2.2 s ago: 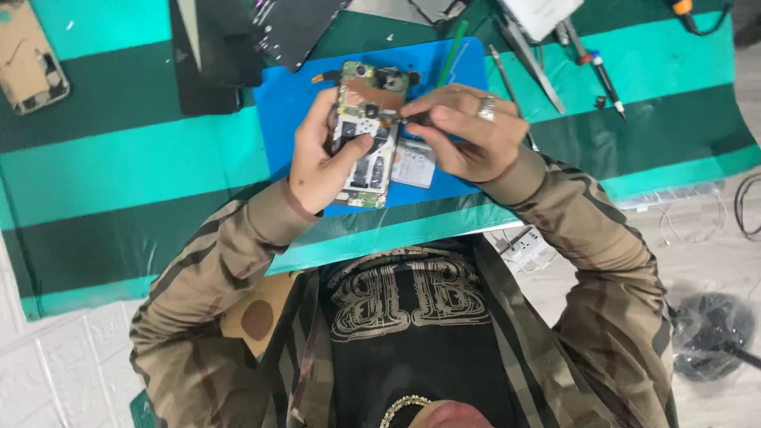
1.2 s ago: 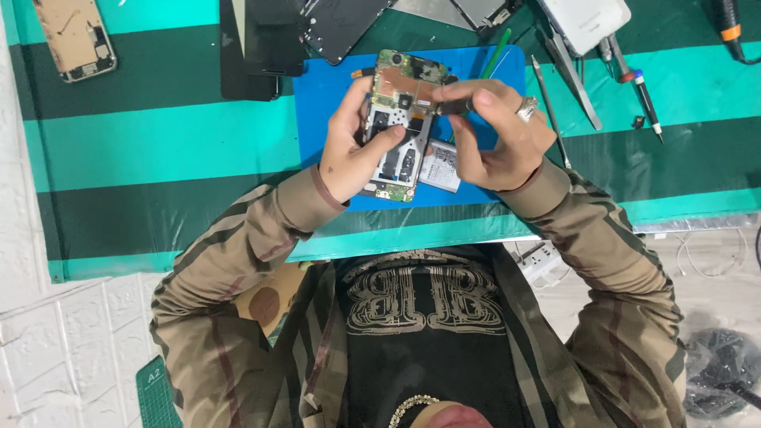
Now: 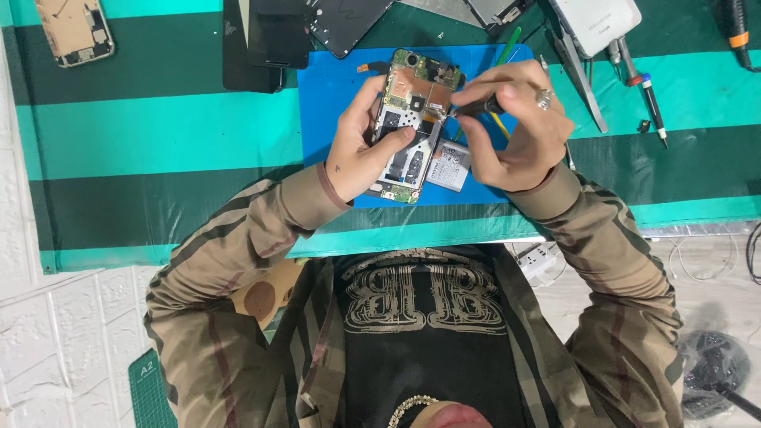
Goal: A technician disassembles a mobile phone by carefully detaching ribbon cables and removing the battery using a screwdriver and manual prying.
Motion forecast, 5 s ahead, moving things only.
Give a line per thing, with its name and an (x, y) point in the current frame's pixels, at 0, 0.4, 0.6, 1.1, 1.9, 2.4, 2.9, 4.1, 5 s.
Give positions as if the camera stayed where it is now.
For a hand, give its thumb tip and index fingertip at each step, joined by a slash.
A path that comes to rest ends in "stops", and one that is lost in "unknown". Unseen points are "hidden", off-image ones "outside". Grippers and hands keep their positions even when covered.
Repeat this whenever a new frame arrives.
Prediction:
black precision screwdriver: (476, 108) (474, 111) (480, 111) (482, 103) (484, 99) (486, 83) (500, 69) (470, 103) (463, 108)
right hand: (466, 109)/(498, 90) (478, 115)/(494, 96) (441, 131)/(505, 92) (459, 110)/(509, 79) (455, 108)/(517, 78) (460, 101)/(520, 59) (479, 88)/(554, 31) (452, 113)/(493, 94) (467, 115)/(480, 89)

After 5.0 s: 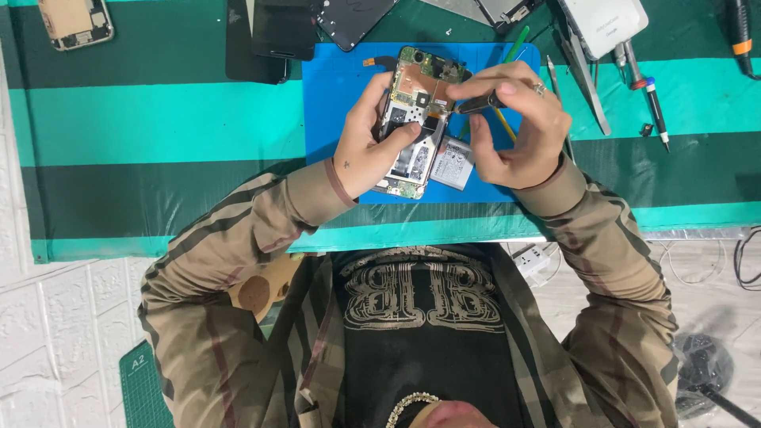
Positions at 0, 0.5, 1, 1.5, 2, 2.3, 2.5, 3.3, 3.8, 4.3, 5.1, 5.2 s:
black precision screwdriver: (476, 105) (474, 105) (482, 99) (495, 89) (506, 101) (484, 130) (480, 131) (539, 57) (508, 65) (520, 70) (518, 93) (519, 89)
right hand: (478, 113)/(496, 86) (445, 128)/(498, 92) (463, 103)/(506, 80) (474, 101)/(532, 66) (490, 100)/(484, 82) (479, 115)/(451, 108) (490, 120)/(450, 108) (526, 53)/(524, 40) (496, 64)/(494, 53) (486, 61)/(501, 68) (516, 109)/(490, 99) (521, 96)/(491, 89)

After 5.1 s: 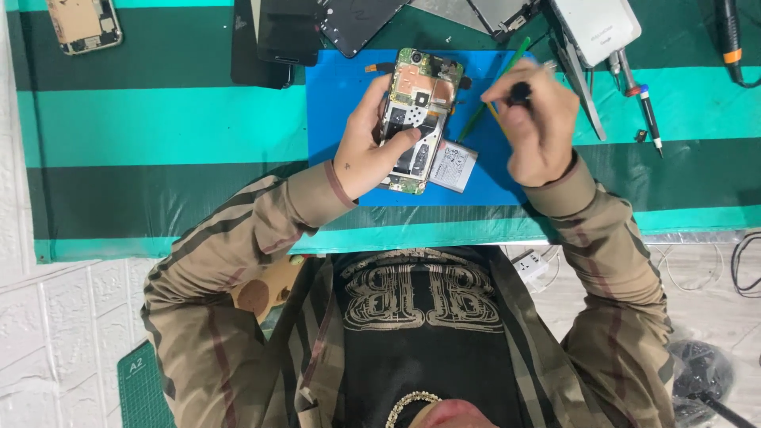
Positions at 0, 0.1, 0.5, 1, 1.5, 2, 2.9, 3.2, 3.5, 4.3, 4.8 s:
opened smartphone with exposed circuit board: (417, 121) (417, 121) (427, 136) stops
black precision screwdriver: (516, 95) (517, 91) (516, 101) (476, 117) (467, 124) (457, 126) (459, 123) (456, 122) (462, 120) (469, 116) (463, 120)
left hand: (421, 126)/(411, 80) (421, 126)/(411, 80) (433, 139)/(427, 88) (435, 145)/(433, 91) (436, 149)/(429, 95) stops
right hand: (514, 109)/(489, 101) (519, 97)/(490, 91) (505, 106)/(546, 64) (464, 125)/(497, 101) (449, 134)/(487, 110) (450, 131)/(469, 119) (438, 132)/(470, 110) (464, 129)/(467, 107) (446, 127)/(472, 103) (448, 126)/(487, 99) (442, 136)/(481, 115)

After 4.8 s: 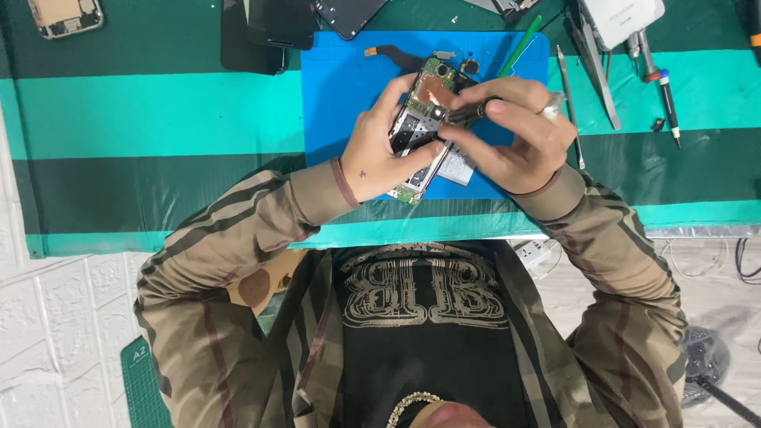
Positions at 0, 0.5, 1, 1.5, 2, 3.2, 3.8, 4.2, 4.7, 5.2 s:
opened smartphone with exposed circuit board: (426, 130) (427, 129) (429, 129) (427, 131) (426, 129) (427, 127) (417, 116) stops
black precision screwdriver: (470, 113) (470, 112) (474, 109) (474, 104) (471, 107) (502, 91) (562, 4) (546, 8) (538, 23) (557, 16)
left hand: (444, 141)/(432, 81) (447, 143)/(434, 78) (447, 144)/(432, 80) (446, 146)/(434, 82) (445, 144)/(432, 82) (442, 138)/(427, 78) (427, 120)/(405, 65) (427, 121)/(407, 65) stops
right hand: (447, 129)/(490, 108) (442, 127)/(492, 105) (452, 119)/(495, 99) (468, 115)/(498, 85) (450, 130)/(495, 97) (479, 100)/(534, 73) outside (536, 0)/outside (511, 26)/outside (526, 18)/(548, 3)

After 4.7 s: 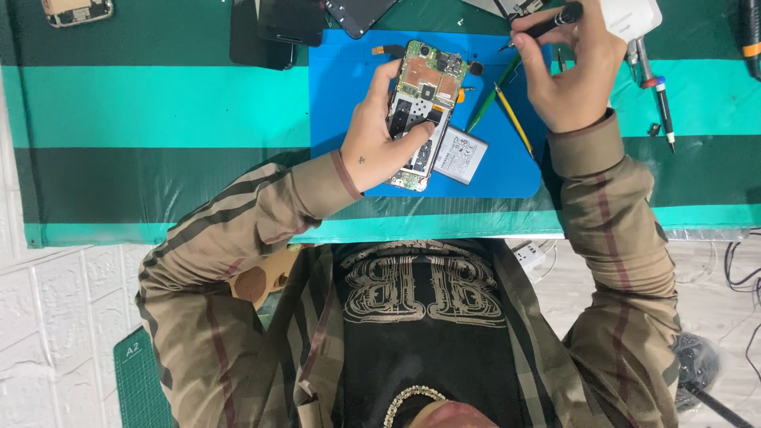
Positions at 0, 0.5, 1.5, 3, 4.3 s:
black precision screwdriver: (542, 26) (560, 21) (536, 25) (526, 78) (538, 53)
right hand: (515, 29)/outside (531, 22)/(552, 8) (503, 37)/(521, 15) (510, 73)/(512, 72) (521, 57)/(518, 49)

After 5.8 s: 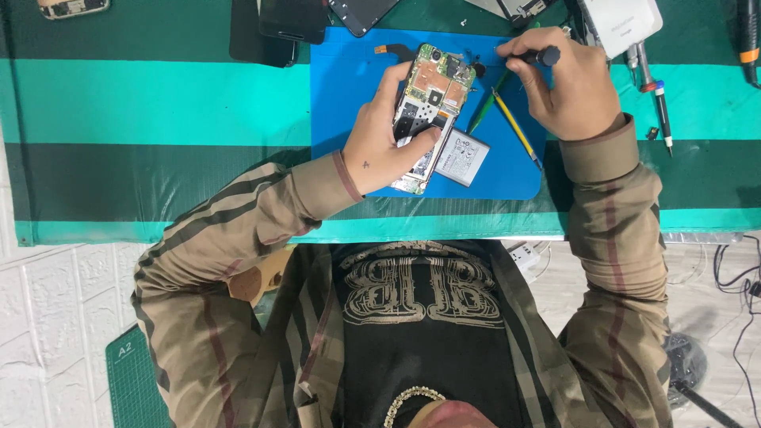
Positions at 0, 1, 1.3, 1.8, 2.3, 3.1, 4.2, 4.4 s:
opened smartphone with exposed circuit board: (428, 118) (428, 119) (428, 119) (427, 119) (429, 118) (446, 109) (421, 92) (424, 93)
black precision screwdriver: (534, 56) (527, 67) (521, 84) (528, 85) (579, 35) (502, 146) (551, 54) (527, 54)
left hand: (443, 127)/(424, 72) (441, 127)/(425, 72) (441, 127)/(424, 71) (442, 127)/(423, 71) (442, 128)/(424, 71) (441, 131)/(426, 58) (419, 103)/(398, 47) (424, 107)/(405, 51)
right hand: (508, 66)/(517, 48) (500, 68)/(511, 54) (514, 75)/(501, 72) (508, 79)/(495, 59) (561, 39)/(556, 21) (477, 110)/(476, 94) (522, 42)/(534, 43) (509, 48)/(526, 47)

